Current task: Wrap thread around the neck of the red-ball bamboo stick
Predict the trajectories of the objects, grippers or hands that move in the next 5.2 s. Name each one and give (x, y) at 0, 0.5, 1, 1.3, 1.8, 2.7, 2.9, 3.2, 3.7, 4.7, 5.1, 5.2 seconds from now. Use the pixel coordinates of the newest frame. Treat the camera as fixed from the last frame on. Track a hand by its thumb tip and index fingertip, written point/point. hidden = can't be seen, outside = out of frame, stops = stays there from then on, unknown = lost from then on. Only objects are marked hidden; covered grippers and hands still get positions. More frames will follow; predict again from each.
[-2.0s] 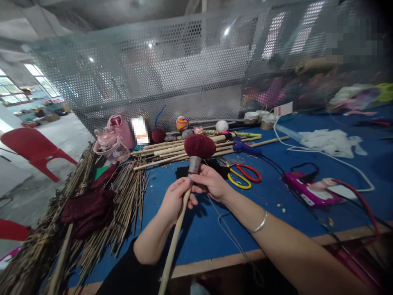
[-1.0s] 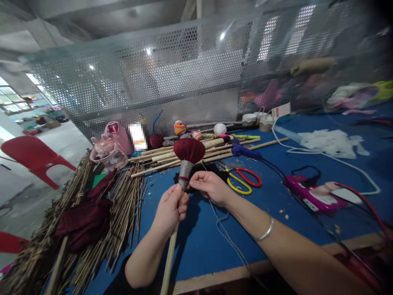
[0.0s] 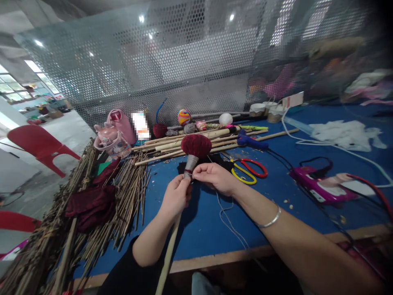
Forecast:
thin gray thread: (222, 211) (222, 210) (226, 209) (223, 208) (221, 209) (221, 203) (221, 202) (220, 204) stops
left hand: (192, 176)/(190, 182) (192, 176)/(197, 184) (200, 177)/(192, 175) (195, 180)/(188, 176) (194, 178)/(193, 179) (190, 173)/(185, 173) (192, 175)/(191, 176) (195, 176)/(194, 176) (193, 175)/(186, 172) (192, 173)/(186, 171) (192, 175)/(190, 172) (192, 175)/(192, 174)
right hand: (193, 176)/(195, 178) (196, 176)/(191, 173) (194, 172)/(194, 172) (192, 174)/(199, 177) (191, 174)/(194, 175) (194, 170)/(199, 174) (196, 171)/(195, 170) (194, 171)/(198, 175) (196, 171)/(198, 174) (196, 168)/(197, 172) (194, 170)/(196, 171) (195, 171)/(194, 169)

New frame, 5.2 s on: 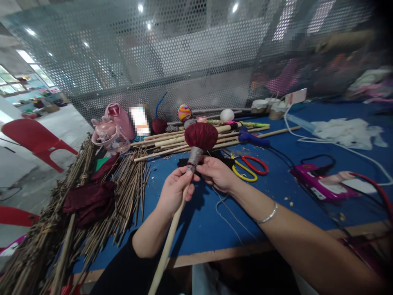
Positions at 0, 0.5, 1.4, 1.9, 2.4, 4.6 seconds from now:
bamboo stick with red ball head: (184, 195) (184, 196) (186, 199) (183, 200) (181, 200) (167, 202)
thin gray thread: (219, 202) (220, 201) (220, 201) (217, 200) (213, 195) hidden
left hand: (193, 171)/(193, 170) (200, 176)/(189, 172) (196, 173)/(191, 171) (197, 177)/(191, 172) (193, 173)/(187, 169) (177, 164)/(172, 164)

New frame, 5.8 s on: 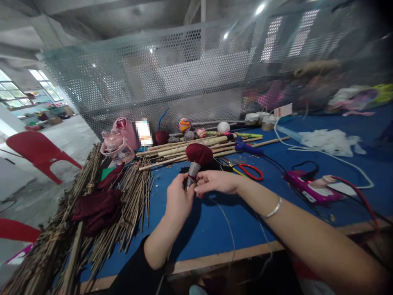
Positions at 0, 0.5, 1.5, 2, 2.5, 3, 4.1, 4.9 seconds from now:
bamboo stick with red ball head: (184, 203) (183, 200) (189, 197) (189, 202) (188, 198) (193, 194) (189, 197) (189, 198)
thin gray thread: (225, 216) (222, 211) (221, 210) (223, 213) (225, 207) (224, 207) (221, 211) (224, 208)
left hand: (192, 184)/(190, 176) (196, 181)/(191, 176) (196, 175)/(191, 172) (203, 187)/(188, 173) (196, 178)/(192, 175) (196, 179)/(198, 179) (189, 173)/(193, 181) (199, 180)/(192, 179)
right hand: (196, 193)/(194, 188) (197, 176)/(198, 181) (198, 176)/(191, 171) (197, 176)/(195, 178) (200, 173)/(201, 178) (203, 173)/(202, 175) (197, 177)/(200, 182) (198, 175)/(200, 180)

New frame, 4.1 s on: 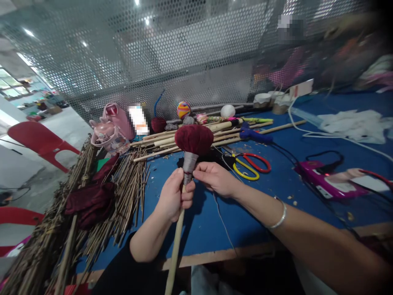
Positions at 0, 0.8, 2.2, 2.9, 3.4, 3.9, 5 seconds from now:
bamboo stick with red ball head: (184, 195) (184, 195) (184, 195) (184, 195) (194, 195) (193, 197) hidden
thin gray thread: (219, 212) (223, 209) (222, 207) (222, 209) (227, 211) (231, 211) hidden
left hand: (184, 167)/(188, 177) (195, 175)/(189, 173) (192, 173)/(191, 174) (197, 177)/(191, 174) (195, 175)/(198, 180) (197, 162)/(192, 169) unknown
right hand: (193, 173)/(196, 178) (194, 171)/(197, 175) (195, 172)/(198, 179) (192, 171)/(193, 175) (197, 173)/(196, 171) (201, 163)/(205, 164) outside

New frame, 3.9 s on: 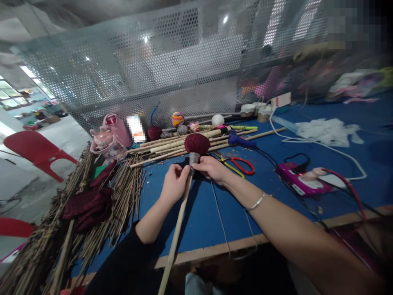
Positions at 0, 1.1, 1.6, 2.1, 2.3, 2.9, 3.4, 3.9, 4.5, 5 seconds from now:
bamboo stick with red ball head: (185, 197) hidden (170, 185) (172, 212) (169, 204) (179, 195) (185, 198) (178, 192) (182, 195) (179, 198)
thin gray thread: (218, 209) hidden (207, 211) (208, 214) (208, 216) (207, 211) (207, 213) (203, 206) (206, 212) (210, 215)
right hand: (191, 166)/(195, 168) outside unknown

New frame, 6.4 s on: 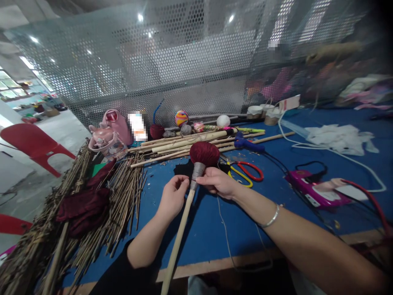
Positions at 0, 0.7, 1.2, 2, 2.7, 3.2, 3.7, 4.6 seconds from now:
bamboo stick with red ball head: (189, 203) (183, 199) (193, 198) (183, 197) (188, 201) (184, 198) (189, 191) (181, 197)
thin gray thread: (222, 220) (223, 212) (227, 216) (225, 214) (222, 218) (223, 215) (224, 213) (224, 210)
left hand: (191, 180)/(191, 181) (192, 178)/(191, 178) (195, 179)/(200, 184) (193, 181)/(186, 176) (196, 180)/(193, 183) (193, 178)/(189, 178) (194, 178)/(196, 183) (193, 181)/(185, 176)

